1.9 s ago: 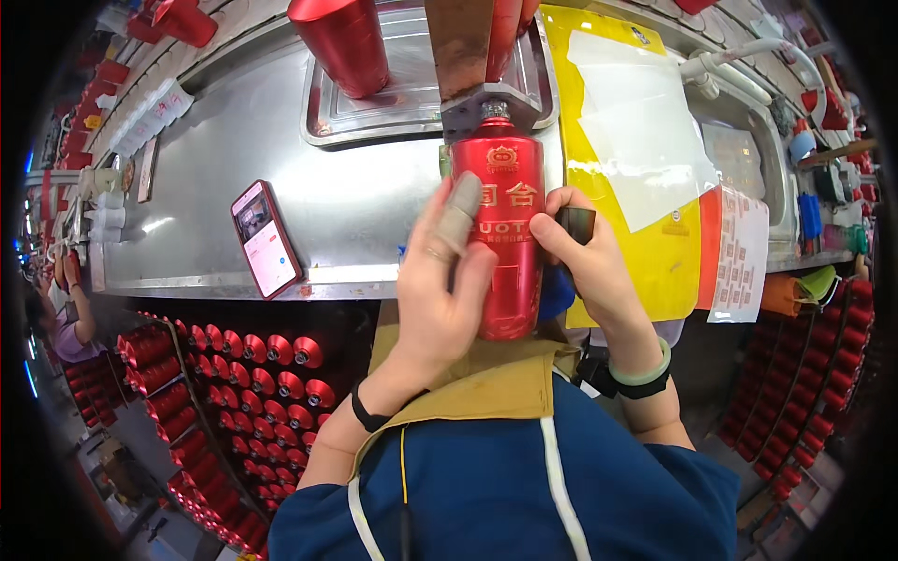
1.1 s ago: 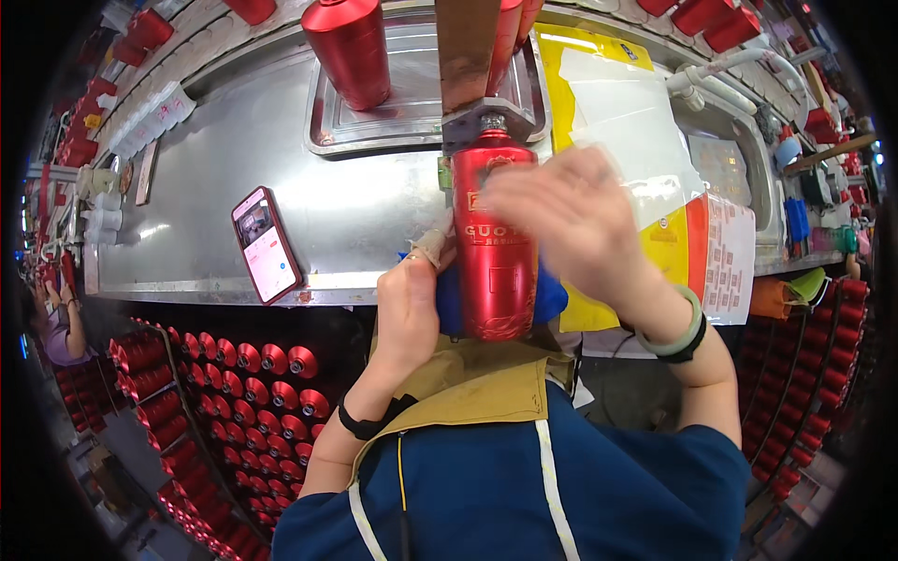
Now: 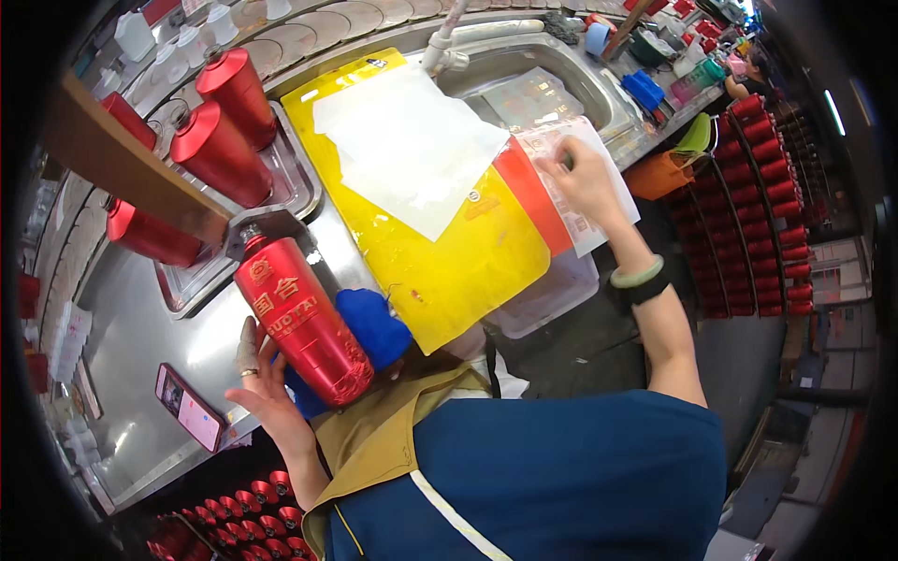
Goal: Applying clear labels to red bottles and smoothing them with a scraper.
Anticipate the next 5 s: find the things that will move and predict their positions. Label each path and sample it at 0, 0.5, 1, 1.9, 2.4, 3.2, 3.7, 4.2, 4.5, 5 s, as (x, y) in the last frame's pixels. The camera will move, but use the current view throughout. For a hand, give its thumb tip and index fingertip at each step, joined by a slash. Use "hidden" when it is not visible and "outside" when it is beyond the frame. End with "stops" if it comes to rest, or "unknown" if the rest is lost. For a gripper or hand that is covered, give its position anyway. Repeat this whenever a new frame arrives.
dark plastic scraper: (565, 160) (532, 164) (481, 173) (361, 308) (369, 312) (376, 317) (366, 316) stops
small square gold label: hidden (592, 153) (436, 173) (325, 346) (326, 346) (326, 346) (319, 351) (318, 352) (314, 353) (312, 356)
left hand: (220, 393)/(250, 321) (221, 389)/(246, 325) (352, 348)/(268, 304) (339, 361)/(271, 313) (343, 363)/(274, 316) (342, 370)/(268, 319) (333, 365)/(269, 320) (317, 357)/(268, 319) (310, 355)/(269, 317) (333, 359)/(270, 318)
right hand: (540, 164)/(555, 158) (588, 155)/(601, 162) (457, 176)/(448, 166) (319, 340)/(339, 307) (323, 329)/(342, 305) (333, 313)/(348, 313) (320, 341)/(343, 314) (326, 335)/(346, 315) (325, 330)/(343, 311) (325, 344)/(344, 308)

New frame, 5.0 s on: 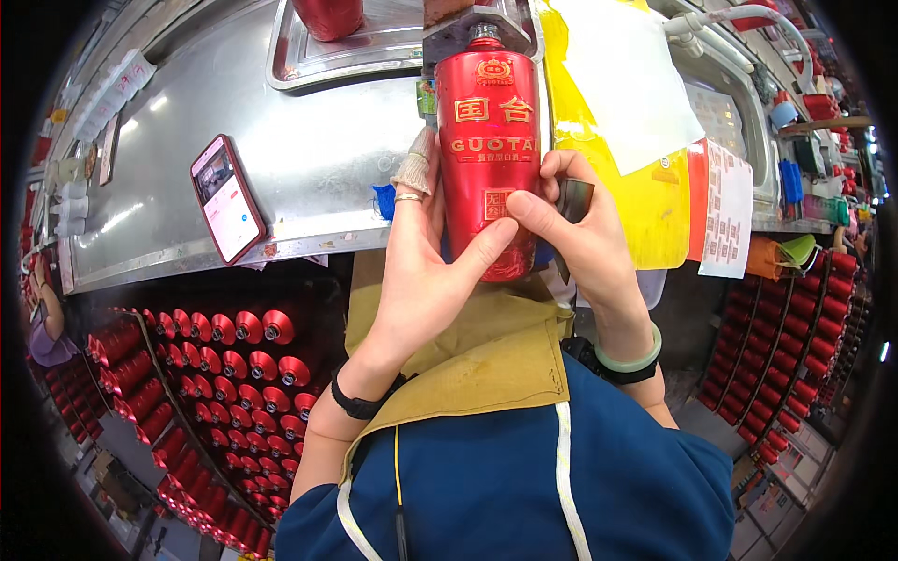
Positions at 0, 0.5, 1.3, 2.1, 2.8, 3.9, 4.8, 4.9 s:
dark plastic scraper: (572, 203) (547, 210) (594, 155) (611, 184) (624, 207) (574, 159) (491, 309) (507, 261)
left hand: (508, 223)/(435, 136) (515, 233)/(432, 134) (524, 220)/(439, 127) (383, 342)/(388, 165) (504, 284)/(482, 230) (472, 259)/(448, 206) (466, 263)/(424, 207) (461, 262)/(428, 208)
right hand: (508, 201)/(537, 177) (544, 172)/(544, 158) (600, 163)/(601, 123) (503, 259)/(470, 231) (637, 193)/(661, 155) (578, 169)/(570, 131) (526, 316)/(507, 324) (538, 265)/(520, 255)

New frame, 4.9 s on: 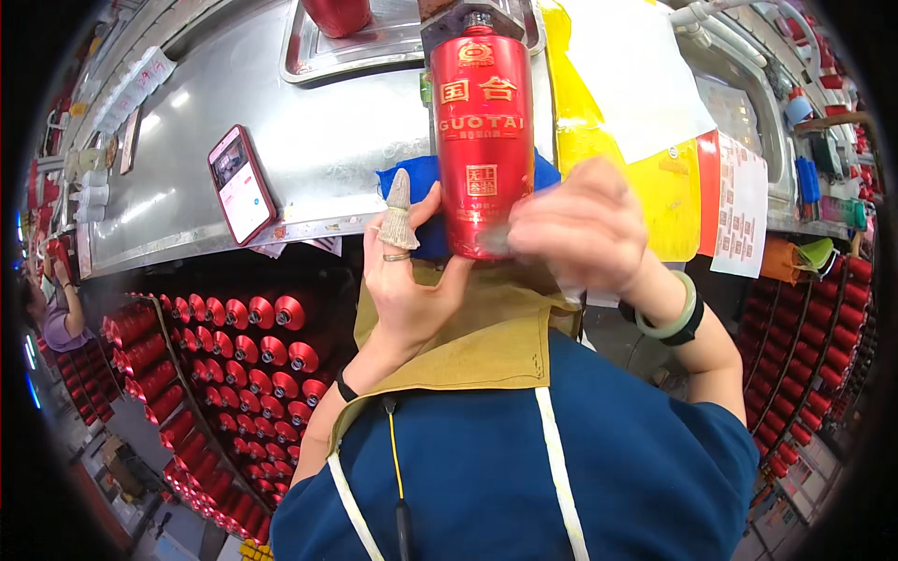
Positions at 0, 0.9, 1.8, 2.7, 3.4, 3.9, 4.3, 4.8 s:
dark plastic scraper: (500, 241) (536, 130) (607, 138) (561, 155) (584, 156) (585, 160) (575, 157) (575, 108)
left hand: (462, 248)/(427, 192) (462, 252)/(425, 193) (480, 206)/(435, 124) (476, 248)/(439, 177) (471, 252)/(453, 198) (488, 246)/(437, 194) (492, 251)/(479, 184) (507, 258)/(456, 170)
right hand: (533, 247)/(511, 234) (544, 140)/(536, 116) (611, 124)/(627, 102) (556, 150)/(574, 123) (589, 145)/(604, 123) (598, 152)/(606, 125) (584, 148)/(590, 120) (585, 119)/(579, 90)

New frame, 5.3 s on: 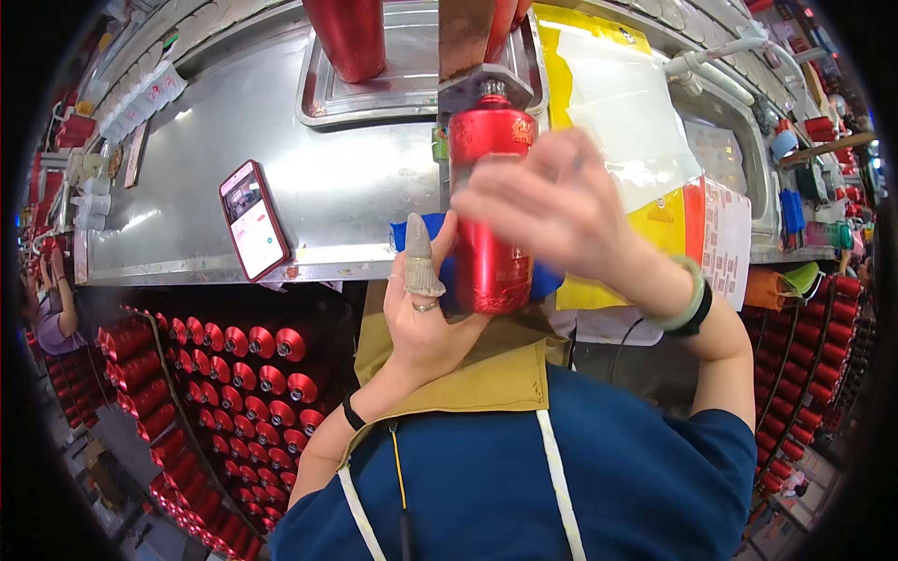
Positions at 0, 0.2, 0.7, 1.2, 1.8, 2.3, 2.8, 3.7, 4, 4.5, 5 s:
red bottle with gold lettering: (494, 203) (491, 206) (490, 205) (490, 204) (496, 197) (546, 200) (344, 243) (132, 138) stops
dark plastic scraper: (533, 145) (514, 131) (591, 95) (568, 187) (539, 279) hidden hidden (603, 221) (549, 230) (572, 252) hidden
red bottle: (347, 35) (347, 35) (347, 35) (347, 35) (347, 35) (347, 35) (347, 35) (347, 35) (347, 35) (328, 104) (495, 216)
left hand: (494, 297)/(449, 230) (490, 295)/(439, 224) (520, 269)/(485, 174) (520, 246)/(488, 185) (533, 224)/(502, 181) (474, 93)/(487, 122) (161, 160)/(184, 110) (105, 115)/(98, 108) (328, 55)/outside (293, 73)/(319, 40) (482, 152)/(478, 149)
right hand: (500, 220)/(472, 204) (531, 158)/(518, 142) (594, 105)/(599, 78) (503, 306)/(545, 203) (497, 299)/(539, 199) (543, 302)/(570, 183) (439, 219)/(447, 114) (567, 210)/(576, 178) (500, 227)/(509, 180) (502, 301)/(535, 207) (493, 322)/(554, 195)

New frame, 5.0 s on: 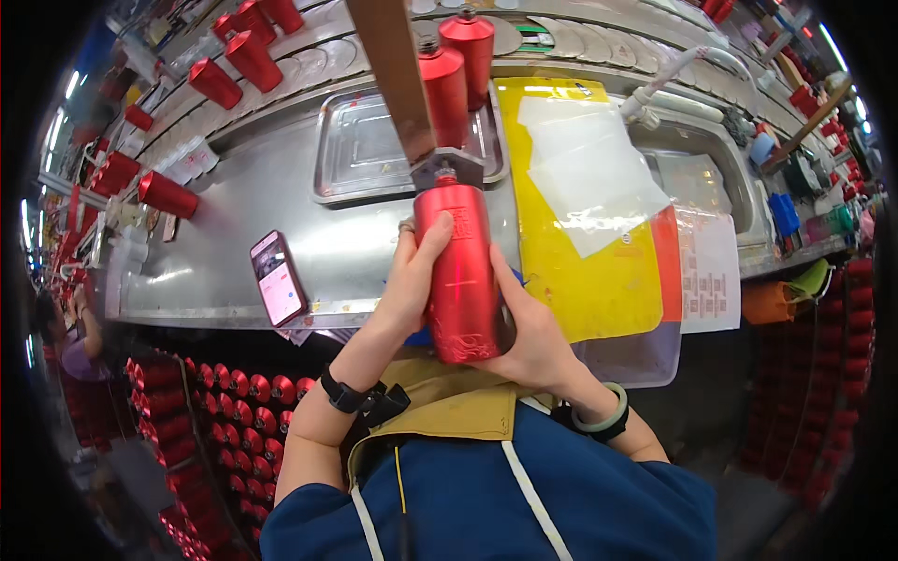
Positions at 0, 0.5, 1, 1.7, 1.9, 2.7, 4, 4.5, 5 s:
red bottle: (457, 269) (449, 253) (403, 283) (431, 270) (436, 255) (429, 256) (443, 254) stops
wet sheet of large labels: (693, 182) (693, 182) (676, 192) (668, 209) (673, 203) (730, 155) (568, 154) (565, 132) (577, 159)
left hand: (436, 219)/(442, 218) (463, 287)/(406, 221) (416, 331)/(357, 285) (470, 328)/(385, 263) (477, 309)/(397, 247) (441, 299)/(387, 238) (465, 290)/(402, 219) stops
right hand: (457, 354)/(492, 245) (666, 215)/(672, 218) (713, 194)/(717, 194) (685, 187)/(685, 187) (696, 196)/(697, 192) (747, 153)/(747, 151) (581, 182)/(581, 157) (581, 144)/(572, 130) (566, 215)/(560, 199)

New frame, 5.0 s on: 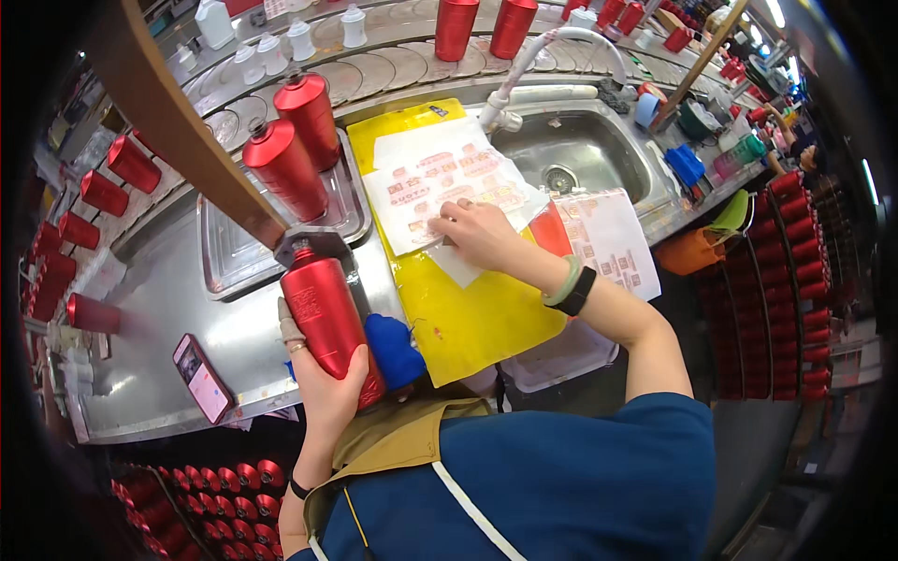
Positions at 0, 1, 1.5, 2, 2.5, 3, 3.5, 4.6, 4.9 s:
dark plastic scraper: hidden hidden hidden hidden hidden (464, 258) (440, 260) (365, 263) (364, 262)
red bottle: (105, 194) (105, 194) (200, 103) (238, 92) (213, 216) (205, 224) stops
clear label with gold GUOTAI lettering: hidden hidden hidden (564, 182) (480, 151) (416, 274) (393, 282) (329, 306) (328, 305)
left hand: (360, 349)/(288, 298) (291, 334)/(238, 290) (224, 95)/(190, 90) (261, 63)/(213, 61) (233, 201)/(201, 173) (315, 325)/(236, 276) (360, 351)/(299, 283) (340, 323)/(305, 280) (338, 322)/(305, 281)
right hand: (452, 243)/(442, 228) (495, 160)/(508, 158) (520, 145)/(520, 141) (556, 158)/(559, 157) (486, 135)/(486, 128) (428, 264)/(430, 259) (404, 266)/(403, 260) (325, 275)/(333, 270) (325, 272)/(332, 269)

